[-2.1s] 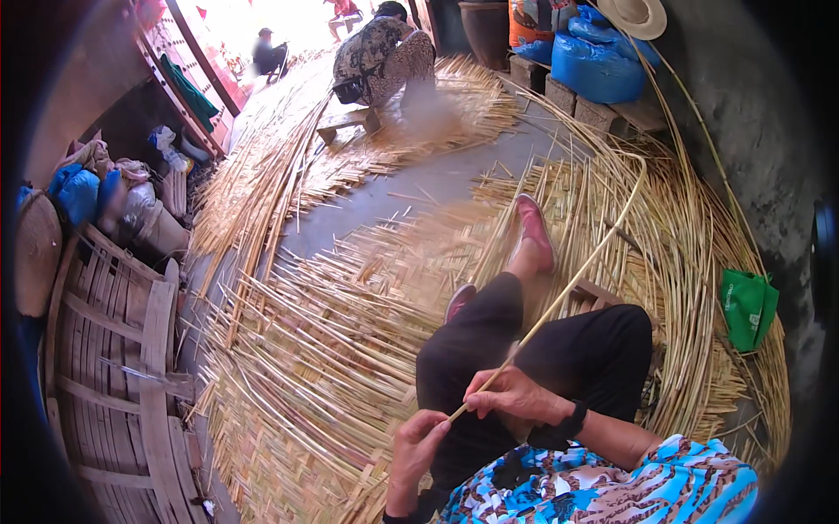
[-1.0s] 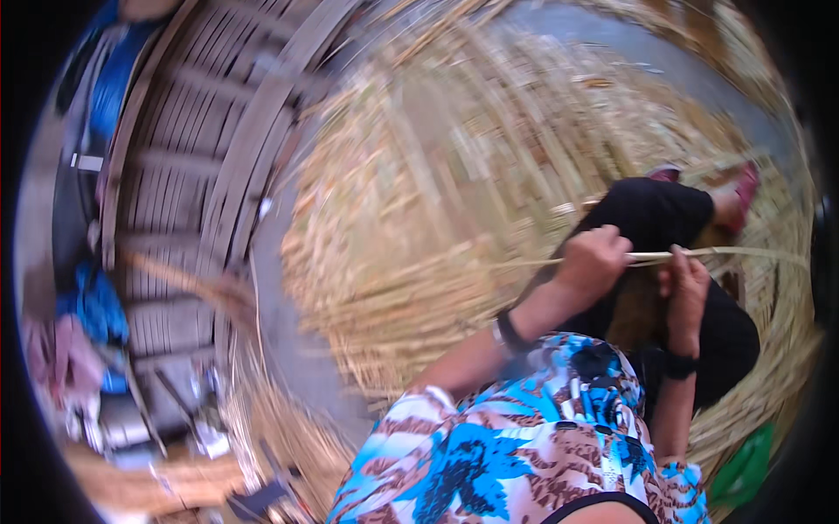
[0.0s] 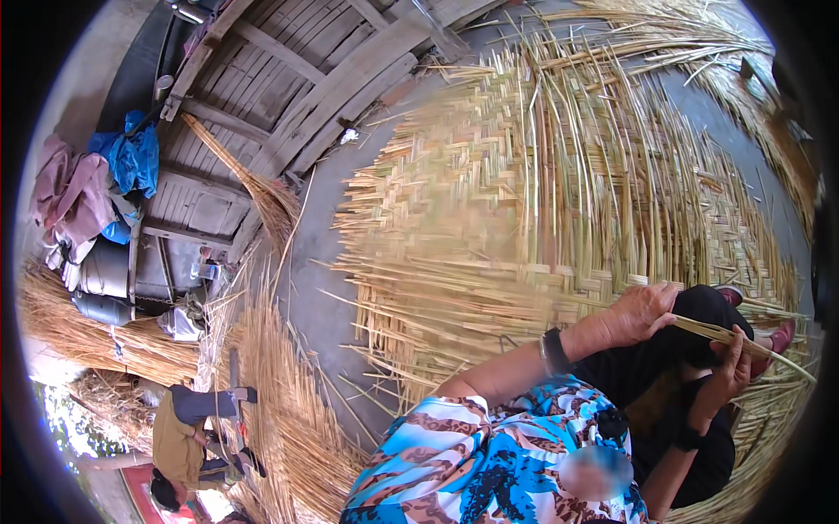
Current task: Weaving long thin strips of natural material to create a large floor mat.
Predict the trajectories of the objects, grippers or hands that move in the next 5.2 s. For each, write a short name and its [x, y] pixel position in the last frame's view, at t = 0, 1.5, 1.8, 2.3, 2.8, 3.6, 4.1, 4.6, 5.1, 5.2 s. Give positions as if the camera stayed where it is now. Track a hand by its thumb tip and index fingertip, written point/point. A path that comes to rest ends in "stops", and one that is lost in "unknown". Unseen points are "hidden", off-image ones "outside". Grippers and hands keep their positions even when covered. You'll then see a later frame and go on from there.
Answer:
long flattened reed strip: [737, 341] [726, 335] [707, 353] [711, 340] [732, 249] [514, 121] [561, 157] [576, 168] stops
left hand: [671, 322]/[666, 307] [649, 348]/[638, 336] [650, 358]/[639, 345] [641, 349]/[632, 337] [589, 236]/[574, 236] [511, 196]/[520, 205] [571, 216]/[578, 228] [574, 230]/[578, 241] stops
right hand: [739, 340]/[737, 326] [731, 336]/[733, 324] [697, 350]/[695, 343] [716, 341]/[719, 327] [725, 245]/[720, 232] [601, 228]/[601, 231] [593, 224]/[597, 221] [600, 218]/[596, 217] [621, 206]/[613, 197] [624, 214]/[614, 209]

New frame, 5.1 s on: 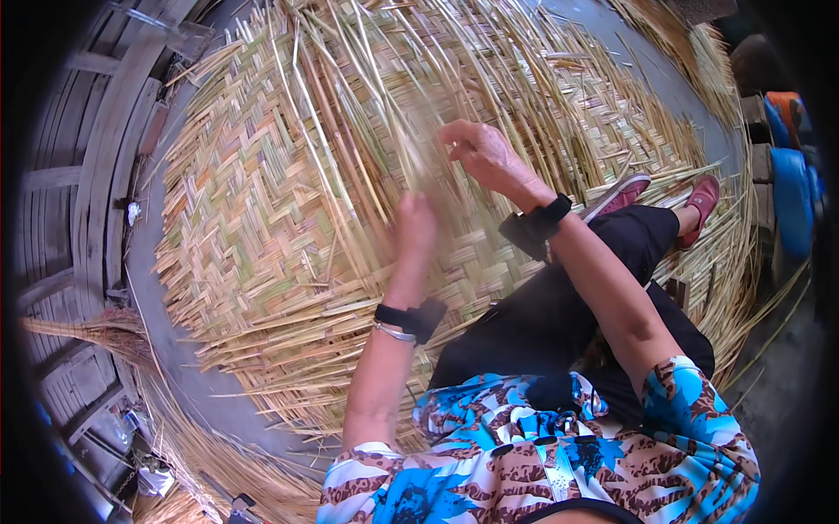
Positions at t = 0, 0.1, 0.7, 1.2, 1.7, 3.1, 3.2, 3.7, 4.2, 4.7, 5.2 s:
long flattened reed strip: [388, 105] [383, 108] [389, 115] [405, 121] [511, 192] [472, 220] [504, 212] [526, 217] stops
left hand: [417, 194]/[422, 202] [409, 195]/[414, 201] [421, 201]/[431, 205] [431, 205]/[443, 185] [389, 233]/[381, 232] [350, 268]/[335, 275] [345, 275]/[329, 281] [366, 207]/[359, 195] [403, 202]/[386, 205] [396, 196]/[389, 204] [401, 197]/[395, 206]
right hand: [458, 144]/[442, 135] [465, 150]/[449, 147] [454, 162]/[434, 151] [455, 182]/[434, 181] [585, 167]/[594, 145] [497, 198]/[501, 202] [427, 218]/[430, 215] [411, 211]/[420, 212] [414, 212]/[424, 196] [422, 209]/[428, 212] [423, 208]/[435, 215]

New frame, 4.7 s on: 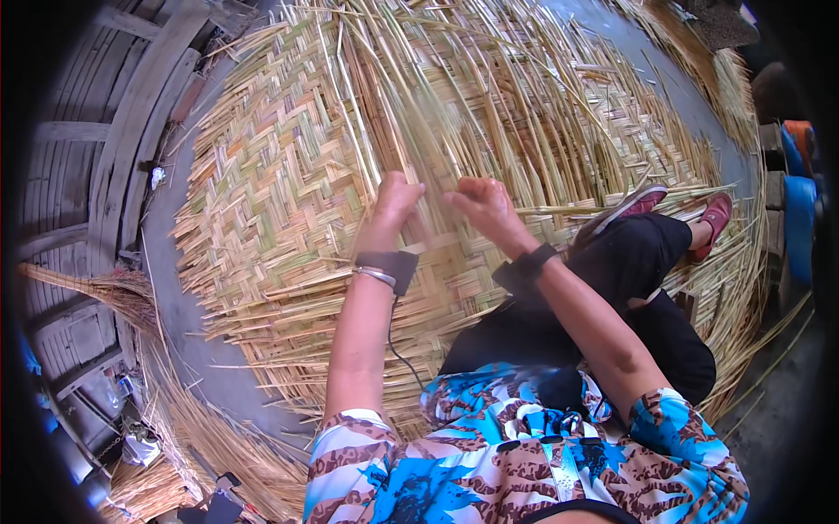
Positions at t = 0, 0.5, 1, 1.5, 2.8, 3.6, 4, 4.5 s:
left hand: [426, 184]/[418, 190] [431, 184]/[424, 192] [424, 180]/[418, 193] [413, 192]/[409, 191] [452, 202]/[448, 190] [380, 253]/[369, 262] [380, 252]/[368, 253] [365, 235]/[370, 232]
right hand: [452, 195]/[457, 199] [453, 194]/[464, 202] [453, 195]/[461, 202] [453, 194]/[466, 204] [446, 200]/[449, 203] [426, 217]/[413, 193] [598, 128]/[606, 109] [606, 128]/[604, 135]

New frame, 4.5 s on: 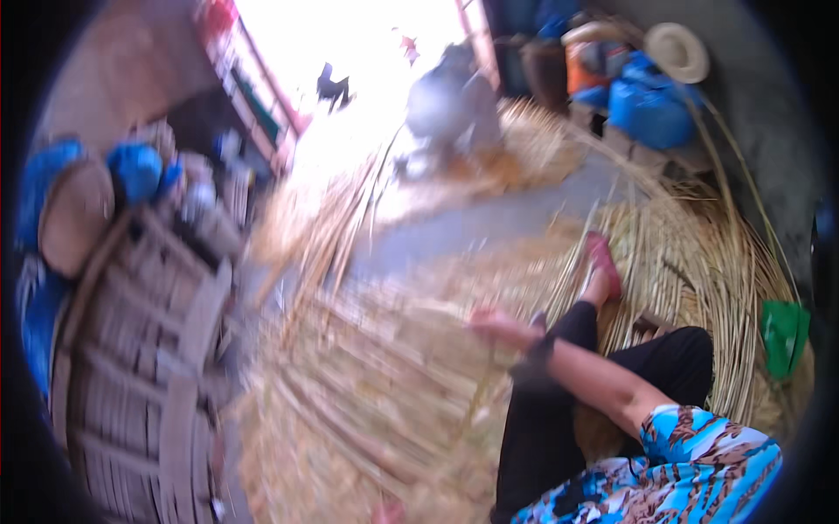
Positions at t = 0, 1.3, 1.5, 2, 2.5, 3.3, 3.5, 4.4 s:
long flattened reed strip: [577, 135] [686, 321] [695, 301] [605, 311] [498, 280] [383, 413] [382, 409] [387, 400]
left hand: [389, 495]/[393, 491] [606, 410]/[596, 411] [593, 397]/[583, 388] [465, 402]/[455, 398] [473, 413]/[464, 421] [439, 426]/[445, 431] [438, 423]/[443, 435] [449, 401]/[449, 397]
right hand: [468, 321]/[470, 327] [668, 356]/[651, 355] [673, 335]/[657, 336] [656, 266]/[643, 269] [525, 193]/[510, 172] [433, 385]/[424, 390] [433, 385]/[423, 380] [444, 402]/[437, 397]

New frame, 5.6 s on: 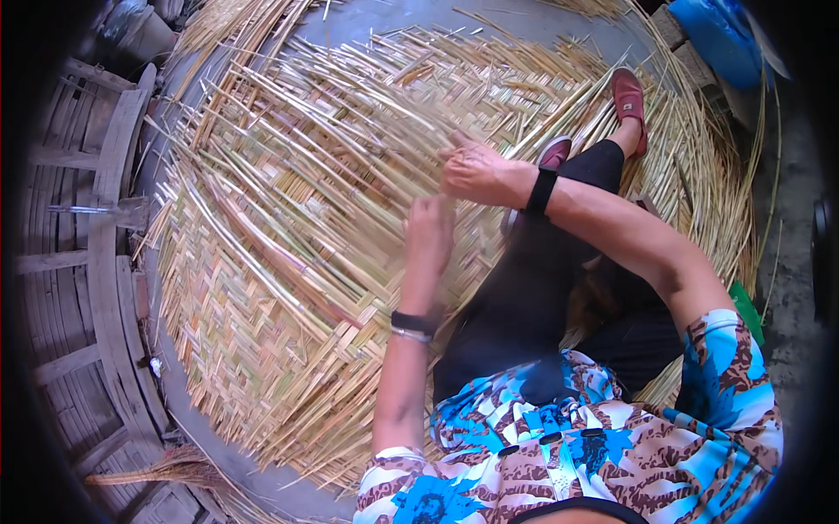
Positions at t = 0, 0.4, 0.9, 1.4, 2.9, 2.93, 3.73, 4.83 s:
long flattened reed strip: [361, 164] [372, 181] [350, 179] [336, 152] [349, 191] [349, 191] [355, 187] [314, 130]
left hand: [461, 207]/[452, 193] [427, 210]/[429, 229] [420, 205]/[420, 212] [444, 217]/[447, 200] [438, 198]/[452, 200] [438, 198]/[452, 200] [447, 196]/[459, 198] [422, 174]/[425, 177]
right hand: [470, 177]/[472, 179] [439, 145]/[434, 146] [427, 185]/[433, 180] [453, 109]/[446, 109] [468, 158]/[467, 160] [465, 159]/[464, 161] [454, 151]/[451, 145] [426, 168]/[424, 160]

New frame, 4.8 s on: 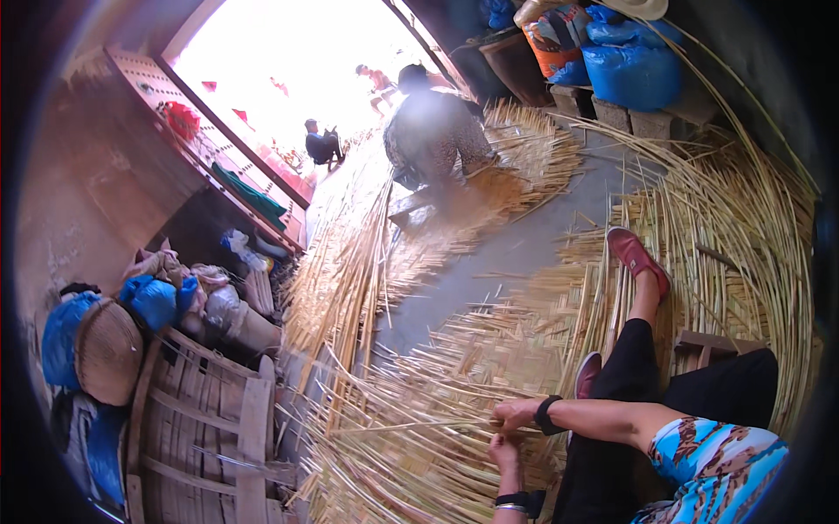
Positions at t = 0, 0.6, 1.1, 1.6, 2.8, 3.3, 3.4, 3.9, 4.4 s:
long flattened reed strip: [413, 426] [414, 413] [427, 411] [441, 408] hidden hidden hidden hidden [400, 405]
left hand: [507, 430]/[510, 431] [519, 433]/[517, 427] [524, 431]/[517, 435] [509, 433]/[493, 429] [553, 472]/[529, 455] [535, 451]/[491, 453] [542, 447]/[497, 449] [497, 430]/[486, 439] [491, 435]/[487, 444]
right hand: [501, 431]/[500, 424] [514, 420]/[513, 416] [524, 411]/[525, 411] [527, 397]/[531, 395] [544, 398]/[543, 397] [543, 398]/[543, 398] [544, 398]/[544, 398] [534, 392]/[537, 392] [506, 445]/[504, 445]

